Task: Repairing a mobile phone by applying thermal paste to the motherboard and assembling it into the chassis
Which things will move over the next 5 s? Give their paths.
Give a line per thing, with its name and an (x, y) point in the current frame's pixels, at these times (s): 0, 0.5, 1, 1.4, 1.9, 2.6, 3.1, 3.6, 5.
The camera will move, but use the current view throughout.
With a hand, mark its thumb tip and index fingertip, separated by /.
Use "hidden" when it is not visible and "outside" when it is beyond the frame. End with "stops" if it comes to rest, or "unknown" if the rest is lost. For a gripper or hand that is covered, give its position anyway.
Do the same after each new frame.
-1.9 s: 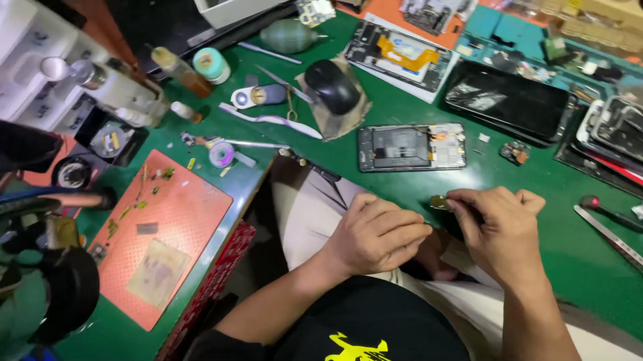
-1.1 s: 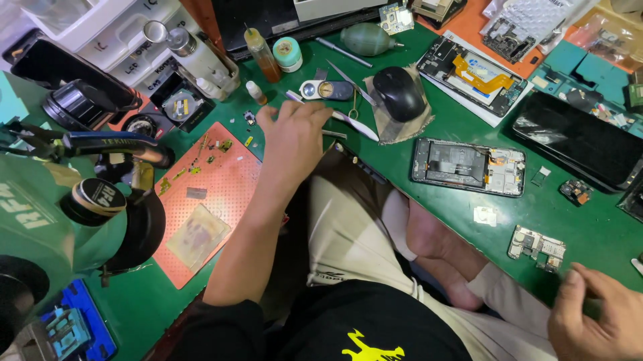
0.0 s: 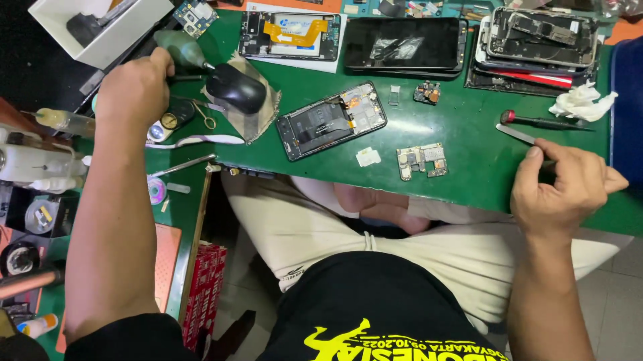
grey precision craft knife: (183, 77) (193, 124) (385, 255) (328, 228) (285, 236) (309, 233) (315, 230) (302, 231) (358, 237)
small brass-coloured knife blade: hidden (169, 60) (258, 171) (296, 218) (292, 218) (287, 218) (297, 217) hidden hidden
left hand: (156, 80)/(163, 73) (203, 143)/(210, 147) (320, 256)/(341, 252) (270, 249)/(249, 192) (252, 230)/(258, 228) (292, 230)/(297, 224) (301, 234)/(304, 227) (283, 230)/(286, 224) outside
right hand: (538, 150)/(536, 147) (538, 155)/(537, 144) (387, 275)/(394, 224) (342, 246)/(338, 240) (297, 245)/(292, 239) (309, 249)/(318, 242) (316, 243)/(321, 231) (308, 236)/(303, 218) (358, 241)/(353, 237)

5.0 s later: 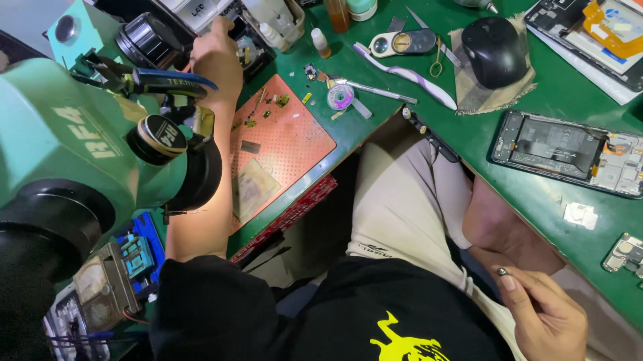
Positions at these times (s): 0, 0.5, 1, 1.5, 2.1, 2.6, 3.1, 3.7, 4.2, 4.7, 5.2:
grey precision craft knife: (503, 273) (503, 272) (501, 277) (496, 278) (494, 278) (496, 272) (519, 295) stops
thin brass-coloured scraper blade: (337, 115) (337, 115) (337, 115) hidden hidden (415, 185) (516, 288) (515, 287) (514, 285) hidden hidden
small purple solder wick spool: (341, 97) (341, 97) (341, 97) (339, 101) (354, 94) stops
left hand: (216, 46)/(226, 27) (266, 58)/(268, 47) (370, 145)/(343, 122) (369, 144)/(347, 119) (366, 146)/(351, 131) (420, 193)/(418, 178) (519, 281)/(520, 279) (516, 281)/(518, 281) (517, 279)/(519, 278) (501, 272)/(508, 271) (491, 265)/(490, 264)
right hand: (506, 277)/(500, 269) (505, 278)/(499, 270) (504, 282)/(496, 276) (500, 286)/(491, 276) (497, 286)/(488, 276) (499, 278)/(491, 260) (530, 299)/(508, 289) (526, 297)/(507, 286) (524, 294)/(507, 281) (504, 305)/(523, 303) (509, 303)/(533, 304)

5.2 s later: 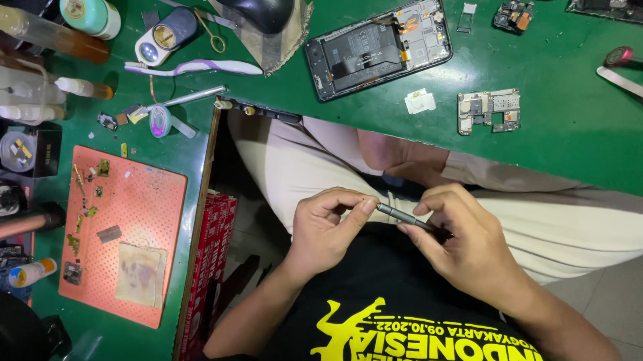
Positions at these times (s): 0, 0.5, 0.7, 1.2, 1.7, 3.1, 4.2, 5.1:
grey precision craft knife: (406, 218) (402, 213) (407, 217) (399, 210) (405, 211) (519, 213) (519, 168) (490, 162)
small silver metal shield plate: (420, 101) (420, 101) (420, 101) (420, 101) (420, 101) (420, 101) (436, 116) (432, 120)
thin brass-coloured scraper blade: hidden hidden hidden hidden (381, 195) (523, 157) (461, 122) (435, 120)
left hand: (372, 204)/(372, 204) (373, 204)/(373, 203) (372, 202)/(373, 200) (373, 200)/(377, 198) (398, 210)/(400, 204) (400, 146)/(388, 145) (449, 127)/(439, 69) (427, 135)/(427, 54)
right hand: (405, 227)/(420, 216) (406, 225)/(412, 214) (401, 228)/(416, 206) (406, 220)/(409, 210) (413, 226)/(407, 211) (534, 219)/(522, 193) (497, 161)/(496, 153) (473, 161)/(460, 150)

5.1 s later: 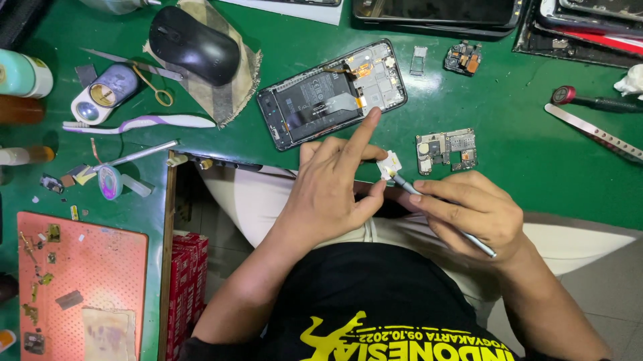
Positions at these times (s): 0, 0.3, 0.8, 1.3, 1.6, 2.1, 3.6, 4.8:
left hand: (383, 185)/(373, 115) (382, 185)/(372, 114) (385, 186)/(371, 114) (384, 184)/(371, 113) (385, 184)/(370, 113) (388, 182)/(372, 114) (384, 182)/(384, 181) (386, 180)/(384, 181)

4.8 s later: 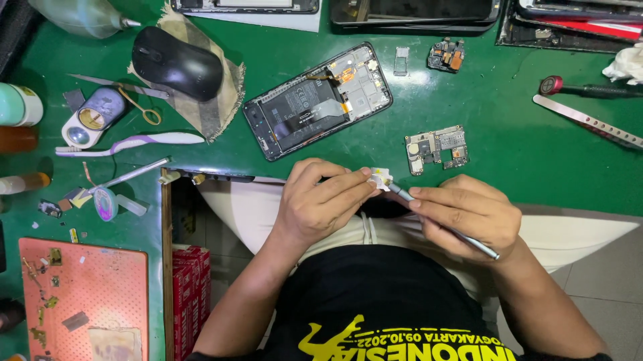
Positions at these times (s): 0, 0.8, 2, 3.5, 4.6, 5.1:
grey precision craft knife: (443, 221) (447, 220) (442, 216) (456, 217) (550, 151) (526, 159)
small silver metal shield plate: (380, 178) (380, 180) (379, 180) (388, 177) (383, 181) (379, 191)
thin brass-coloured scraper blade: (387, 182) (387, 181) (383, 183) (396, 175) (518, 104) (488, 116)
left hand: (374, 185)/(373, 187) (376, 188)/(371, 188) (376, 189)/(363, 180) (380, 189)/(382, 188) (372, 193)/(374, 188) (363, 200)/(372, 197)
right hand: (419, 212)/(414, 213) (420, 211)/(416, 213) (414, 209)/(411, 202) (430, 205)/(427, 203) (549, 184)/(542, 165) (631, 126)/(629, 105)

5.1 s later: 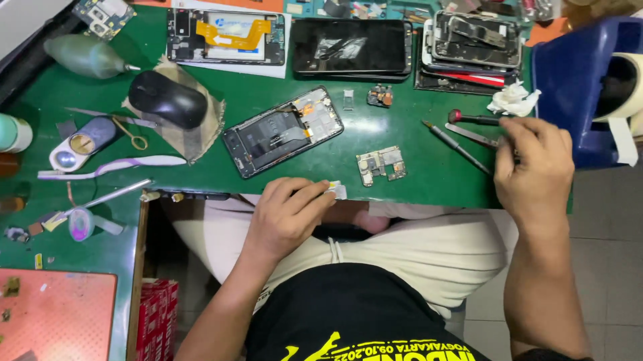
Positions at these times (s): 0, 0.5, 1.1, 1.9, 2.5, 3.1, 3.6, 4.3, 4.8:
small silver metal shield plate: (337, 190) (323, 197) (317, 197) (315, 199) (330, 222) (346, 236) (344, 249) (337, 253) (349, 254)
crumpled white tissue: (513, 100) (400, 176) (339, 191) (332, 193) (362, 221) (379, 255) (360, 247) (385, 258) (357, 249)
left hand: (325, 198)/(331, 194) (309, 199)/(314, 200) (306, 204)/(317, 198) (304, 204)/(316, 198) (318, 222)/(325, 218) (337, 237)/(331, 230) (354, 270)/(336, 227) (329, 270)/(317, 225) (344, 263)/(339, 242)
right hand: (508, 136)/(502, 121) (402, 185)/(404, 177) (333, 197)/(328, 197) (331, 196)/(327, 197) (357, 226)/(355, 209) (374, 240)/(365, 234) (355, 257)/(352, 255) (377, 261)/(380, 242) (352, 252)/(358, 245)

